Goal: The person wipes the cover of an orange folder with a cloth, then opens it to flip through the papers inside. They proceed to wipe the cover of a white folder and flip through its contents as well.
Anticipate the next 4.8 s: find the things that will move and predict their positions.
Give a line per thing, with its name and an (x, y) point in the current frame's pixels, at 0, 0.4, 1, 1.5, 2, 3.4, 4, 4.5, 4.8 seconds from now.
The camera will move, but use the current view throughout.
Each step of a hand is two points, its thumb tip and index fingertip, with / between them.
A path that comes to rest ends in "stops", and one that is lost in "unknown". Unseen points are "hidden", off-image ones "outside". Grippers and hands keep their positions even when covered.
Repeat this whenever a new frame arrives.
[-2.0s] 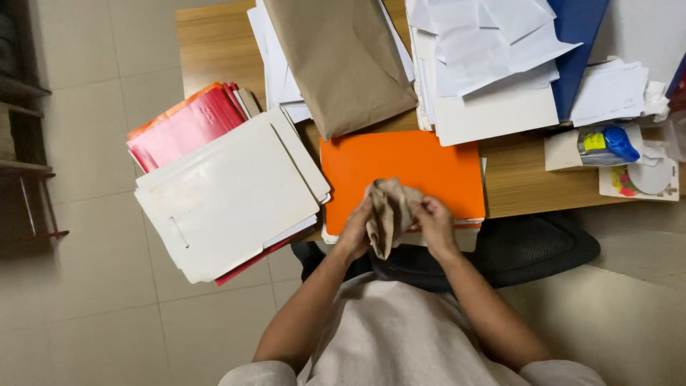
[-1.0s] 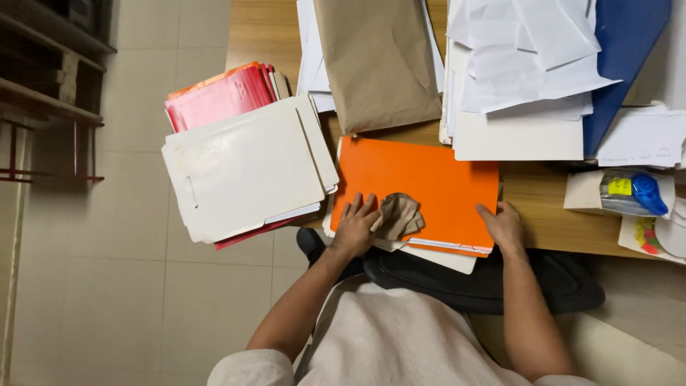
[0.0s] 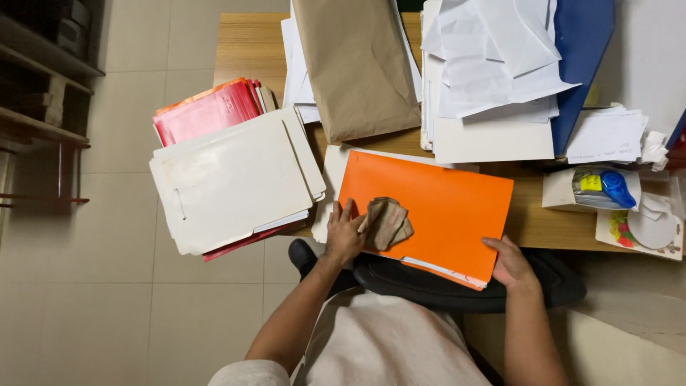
orange folder: (424, 217) (426, 219) (471, 244) (444, 226) (390, 206) (239, 179) (246, 185) (257, 176) (238, 151)
beige cloth: (387, 223) (387, 225) (343, 180) (311, 180) (274, 180) (248, 136) (256, 127) (182, 86) (273, 102)
left hand: (366, 229)/(366, 214) (364, 230)/(367, 214) (330, 198)/(334, 186) (329, 195)/(355, 193) (296, 213)/(299, 190) (266, 161)/(249, 122) (253, 122)/(243, 119) (215, 118)/(209, 94) (288, 140)/(284, 99)
right hand: (484, 238)/(482, 226) (475, 243)/(473, 230) (545, 277)/(536, 251) (527, 261)/(520, 234) (468, 244)/(463, 229) (312, 208)/(308, 196) (311, 219)/(310, 203) (324, 211)/(320, 197) (314, 199)/(313, 181)

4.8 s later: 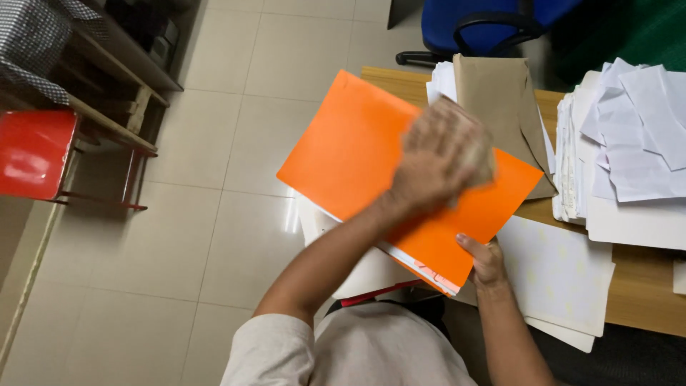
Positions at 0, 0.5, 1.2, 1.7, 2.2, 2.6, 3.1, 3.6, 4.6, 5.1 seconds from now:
orange folder: (399, 180) (445, 169) (505, 183) (529, 227) (533, 233) (500, 212) (411, 207) (393, 218) (387, 217) (371, 218)
beige cloth: (461, 142) (351, 141) (542, 226) (685, 241) (546, 158) (519, 257) (404, 230) (331, 210) (418, 267) (395, 224)
left hand: (465, 179)/(476, 141) (364, 159)/(351, 124) (547, 251)/(555, 215) outside (557, 182)/(554, 147) (528, 288)/(527, 248) (416, 258)/(411, 222) (348, 222)/(329, 193) (423, 294)/(428, 255) (406, 243)/(389, 205)
right hand: (461, 238)/(460, 219) (479, 232)/(480, 212) (570, 248)/(547, 226) (592, 280)/(586, 260) (598, 289)/(590, 276) (560, 263)/(548, 249) (469, 255)/(458, 245) (455, 249)/(442, 240) (454, 253)/(440, 240) (436, 247)/(425, 237)

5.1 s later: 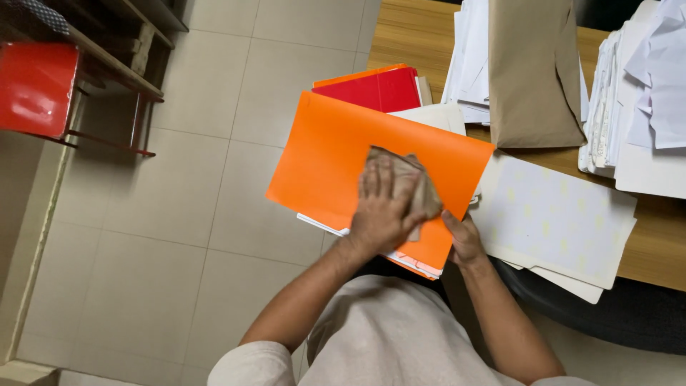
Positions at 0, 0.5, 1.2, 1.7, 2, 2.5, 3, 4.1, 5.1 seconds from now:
orange folder: (381, 180) (402, 181) (403, 166) (375, 169) (376, 172) (420, 190) (418, 188) (416, 196) (437, 179)
beige cloth: (407, 187) (311, 149) (277, 98) hidden hidden hidden (303, 153) (427, 149) (367, 120)
left hand: (419, 208)/(402, 167) (316, 141)/(302, 136) (301, 125)/(307, 118) (326, 143)/(337, 135) (336, 142)/(350, 133) (342, 149)/(362, 140) (277, 127)/(295, 124) (434, 180)/(442, 147) (384, 147)/(382, 115)
right hand: (448, 212)/(437, 202) (472, 212)/(458, 200) (502, 201)/(495, 193) (444, 216)/(472, 189) (475, 222)/(451, 199) (471, 235)/(470, 213) (461, 226)/(455, 211) (469, 236)/(462, 221) (487, 229)/(484, 207)

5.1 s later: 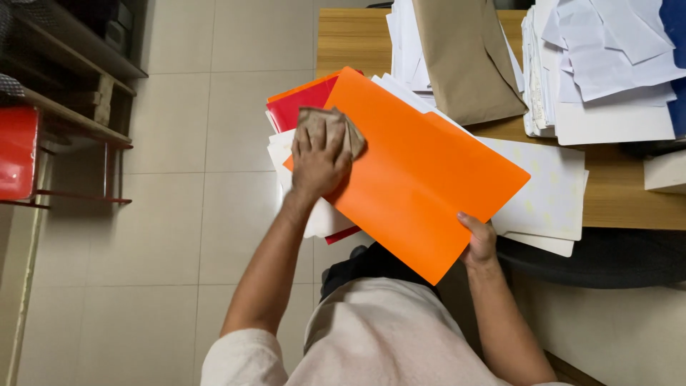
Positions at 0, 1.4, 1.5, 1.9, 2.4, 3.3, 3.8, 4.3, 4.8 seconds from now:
orange folder: (407, 175) (411, 173) (412, 170) (431, 147) (442, 162) (656, 195) (536, 228) (424, 173) (364, 172)
beige cloth: (332, 131) (308, 150) (303, 152) (380, 206) (362, 167) (492, 182) (489, 185) (487, 187) (484, 190)
left hand: (353, 153)/(345, 124) (314, 154)/(280, 138) (309, 158)/(278, 152) (384, 203)/(365, 185) (360, 161)/(347, 148) (477, 169)/(454, 158) (464, 201)/(456, 184) (342, 178)/(342, 170) (300, 194)/(305, 186)
right hand: (461, 214)/(455, 194) (466, 216)/(454, 198) (462, 220)/(451, 201) (467, 208)/(464, 191) (492, 215)/(487, 196) outside (623, 240)/(606, 218) (501, 182)/(496, 167) (435, 164)/(430, 164)

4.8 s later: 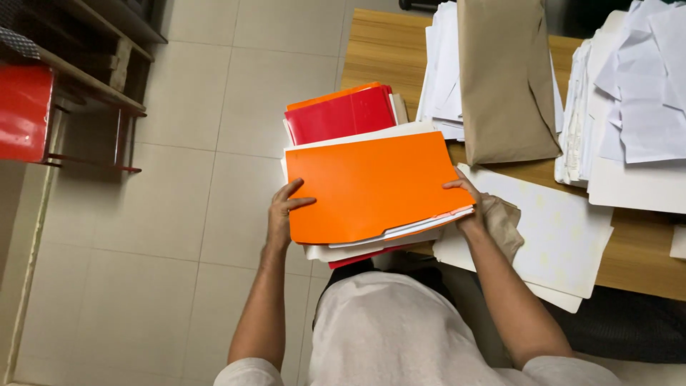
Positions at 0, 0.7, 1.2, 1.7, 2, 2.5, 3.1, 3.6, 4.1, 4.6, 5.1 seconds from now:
orange folder: (375, 188) (368, 190) (354, 179) (355, 178) (355, 178) (369, 169) (372, 135) (353, 131) (347, 113) (358, 127) (347, 129)
beige cloth: (501, 223) (501, 223) (501, 223) (486, 199) (508, 220) stops
sheaf of white printed papers: hidden hidden hidden hidden hidden (407, 213) (388, 192) (387, 195) (382, 188) (389, 194) (382, 190)
left hand: (307, 207)/(313, 199) (292, 209)/(305, 202) (340, 201)/(344, 182) (377, 196)/(369, 170) (385, 228)/(378, 190) (377, 208)/(374, 204) (307, 126)/(300, 115) (277, 121)/(253, 82) (293, 137)/(285, 114) (326, 173)/(327, 162) (322, 154)/(327, 146)
right hand: (450, 186)/(444, 185) (449, 191)/(451, 174) (434, 188)/(451, 164) (488, 200)/(496, 186) (537, 215)/(542, 200) (521, 219)/(516, 206) (441, 214)/(438, 198) (363, 183)/(359, 151) (369, 173)/(365, 172) (378, 191)/(368, 184) (371, 186)/(369, 180)

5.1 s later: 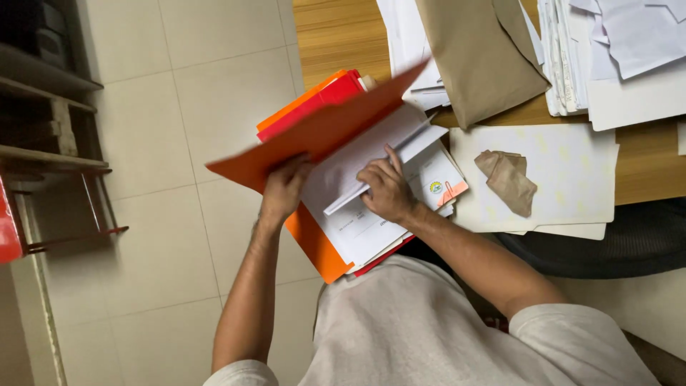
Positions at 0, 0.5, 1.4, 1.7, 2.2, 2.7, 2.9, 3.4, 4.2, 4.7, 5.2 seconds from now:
orange folder: (324, 134) (326, 114) (330, 127) (351, 149) (341, 139) (321, 120) (318, 127) (316, 132) (307, 132) (310, 125) (318, 113)
sheaf of white printed papers: (377, 188) (386, 186) (389, 192) (387, 199) (389, 196) (381, 193) (379, 192) (383, 190) (379, 191) (388, 184) (388, 176)
left hand: (306, 169)/(308, 158) (320, 184)/(315, 170) (339, 203)/(339, 187) (331, 188)/(326, 177) (343, 206)/(341, 195) (300, 159)/(291, 138) (299, 170)/(294, 157) (311, 178)/(307, 173) (337, 202)/(335, 193) (313, 189)/(307, 165) (309, 179)/(303, 165)
right hand: (364, 186)/(361, 181) (403, 211)/(393, 209) (387, 198)/(371, 171) (389, 199)/(381, 192) (390, 197)/(388, 200) (391, 201)/(389, 194) (392, 208)/(387, 206) (384, 214)/(373, 196) (385, 215)/(375, 196) (403, 209)/(399, 178) (443, 167)/(465, 141)

